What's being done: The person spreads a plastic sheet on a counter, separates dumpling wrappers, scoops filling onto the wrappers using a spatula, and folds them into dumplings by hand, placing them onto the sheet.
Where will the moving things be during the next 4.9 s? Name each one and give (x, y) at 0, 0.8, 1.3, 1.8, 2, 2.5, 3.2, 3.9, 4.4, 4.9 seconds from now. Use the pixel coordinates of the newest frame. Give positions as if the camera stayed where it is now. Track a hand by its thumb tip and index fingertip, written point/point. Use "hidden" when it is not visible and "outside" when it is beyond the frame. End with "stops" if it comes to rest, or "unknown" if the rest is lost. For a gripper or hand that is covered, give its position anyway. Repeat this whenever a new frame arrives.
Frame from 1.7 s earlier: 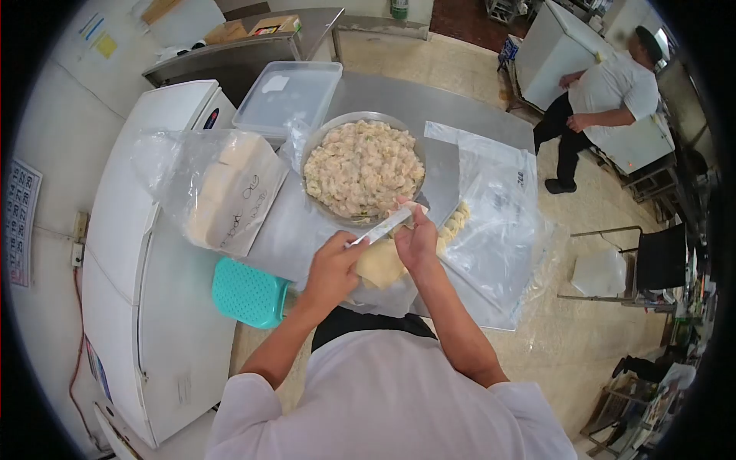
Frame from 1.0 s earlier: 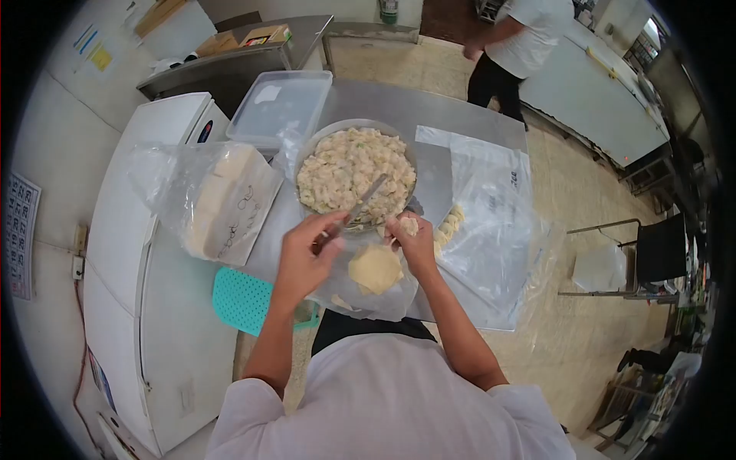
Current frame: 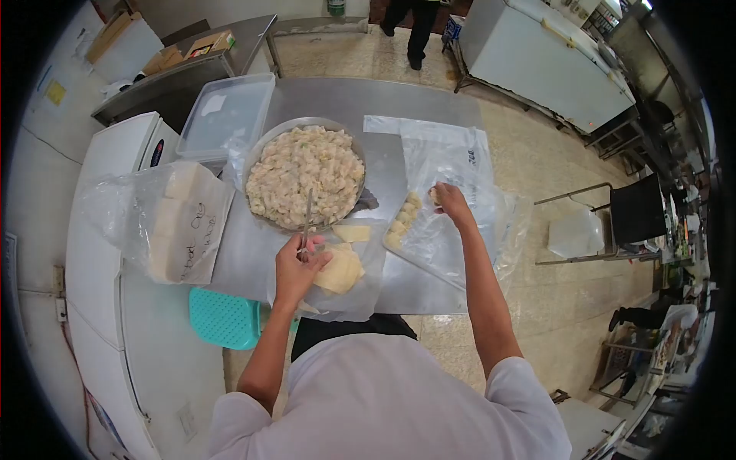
metal spatula: (307, 219) (283, 237) (267, 250) (244, 248) (256, 247) (262, 234) (282, 241) (291, 238) (272, 225) (294, 227)
pale yellow dumpling: (434, 194) (419, 189) stops
pale yellow dumpling wrapper: hidden hidden (321, 269) (326, 266) (347, 242) (352, 246) (336, 244) (338, 243) (340, 220) (325, 206)
left hand: (330, 254)/(312, 252) (298, 263)/(285, 258) (268, 267)/(260, 252) (253, 244)/(261, 235) (258, 244)/(265, 240) (255, 242)/(264, 234) (270, 250)/(279, 244) (277, 246)/(281, 241) (264, 238)/(267, 231) (282, 248)/(286, 235)
right hand: (434, 183)/(431, 194) (419, 194)/(419, 178) (323, 279)/(324, 272) (327, 265)/(330, 263) (360, 226)/(345, 228) (357, 231)/(343, 230) (344, 228)/(329, 228) (350, 229)/(333, 228) (348, 207)/(336, 207) (341, 195)/(320, 192)

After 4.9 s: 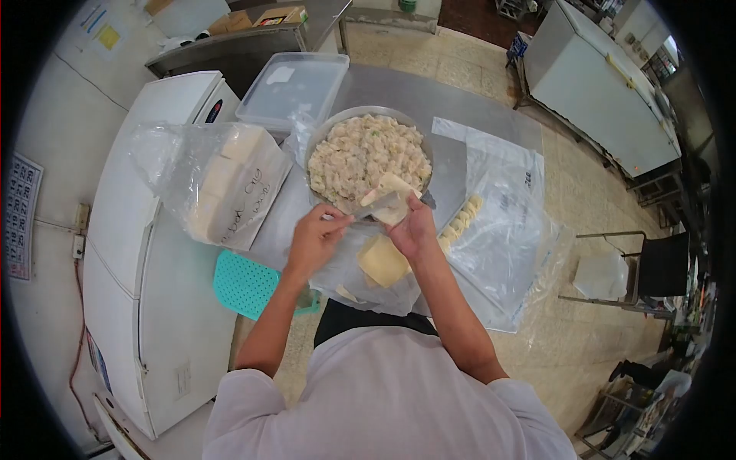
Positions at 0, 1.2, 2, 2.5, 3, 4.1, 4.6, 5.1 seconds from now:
metal spatula: (359, 212) (366, 197) (385, 205) (349, 210) (329, 210) (357, 237) (371, 246) (319, 219)
pale yellow dumpling wrapper: (391, 198) (419, 208) (471, 198) (492, 193) (483, 192) stops
pale yellow dumpling wrapper: hidden hidden hidden hidden hidden (381, 256) (433, 236) (424, 239)
left hand: (342, 230)/(349, 218) (347, 233)/(357, 215) (410, 231)/(389, 224) (372, 238)/(351, 236) (352, 241)/(332, 239) (357, 254)/(352, 242) (366, 260)/(362, 245) (316, 222)/(327, 217)
right hand: (409, 190)/(388, 182) (400, 212)/(398, 218) (499, 193)/(485, 207) (488, 195)/(492, 183) (486, 195)/(489, 183) (383, 252)/(384, 254) (459, 223)/(432, 218) (434, 228)/(415, 221)

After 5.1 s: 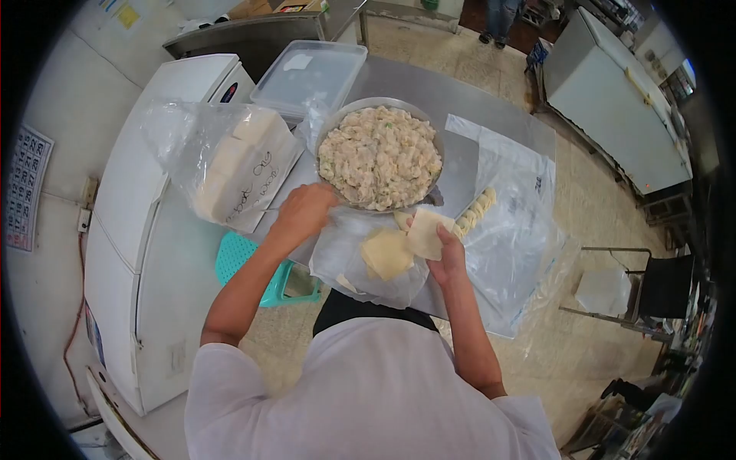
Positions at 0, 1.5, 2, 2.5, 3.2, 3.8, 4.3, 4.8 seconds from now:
metal spatula: (324, 205) (338, 209) (360, 214) (345, 195) (368, 214) (317, 200) (329, 200) (322, 202)
pale yellow dumpling wrapper: (429, 233) (404, 229) (412, 226) (404, 207) (421, 206) (427, 221) (420, 227) (416, 230)
left hand: (322, 208)/(333, 204) (331, 213)/(334, 208) (348, 222)/(348, 216) (339, 207)/(341, 199) (339, 229)/(357, 220) (319, 203)/(327, 203) (327, 204)/(337, 202) (313, 206)/(329, 201)
right hand: (439, 223)/(422, 215) (419, 218)/(402, 212) (429, 217)/(416, 210) (424, 198)/(406, 188) (440, 197)/(425, 183) (447, 213)/(432, 199) (436, 217)/(417, 208) (432, 222)/(414, 215)

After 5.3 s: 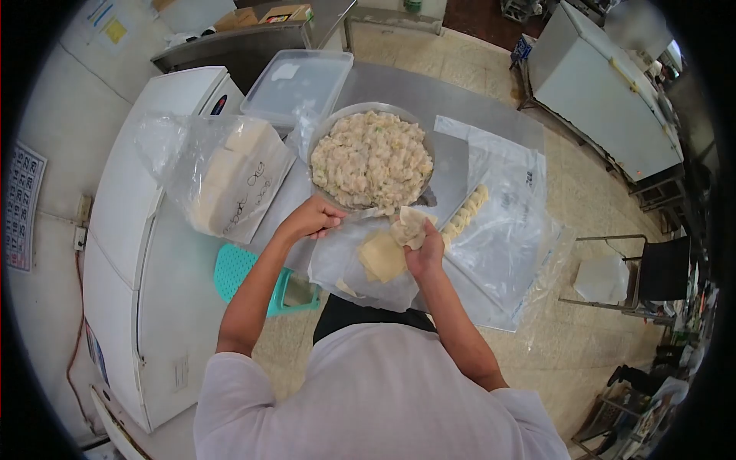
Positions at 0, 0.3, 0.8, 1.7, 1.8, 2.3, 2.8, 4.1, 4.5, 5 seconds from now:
metal spatula: (350, 215) (342, 208) (373, 217) (380, 225) (372, 190) (410, 204) (364, 198) (409, 185) (326, 202) (319, 207)
pale yellow dumpling wrapper: (412, 227) (410, 219) (413, 206) (413, 213) (427, 208) (443, 210) (497, 188) (486, 180) stops
pale yellow dumpling wrapper: hidden hidden hidden hidden hidden hidden hidden hidden (375, 252) (410, 238)
left hand: (336, 223)/(346, 215) (328, 218)/(335, 212) (348, 236)/(363, 223) (352, 235)/(374, 219) (348, 222)/(361, 200) (433, 228)/(418, 206) (379, 238)/(359, 230) (404, 210)/(394, 201) (326, 221)/(316, 216) (305, 210)/(315, 204)
right hand: (426, 218)/(409, 211) (426, 211)/(409, 202) (425, 199)/(410, 186) (400, 212)/(405, 200) (409, 207)/(409, 205) (462, 185)/(445, 192) (501, 182)/(498, 186) (462, 212)/(462, 199) (374, 254)/(381, 253) (429, 219)/(404, 220)

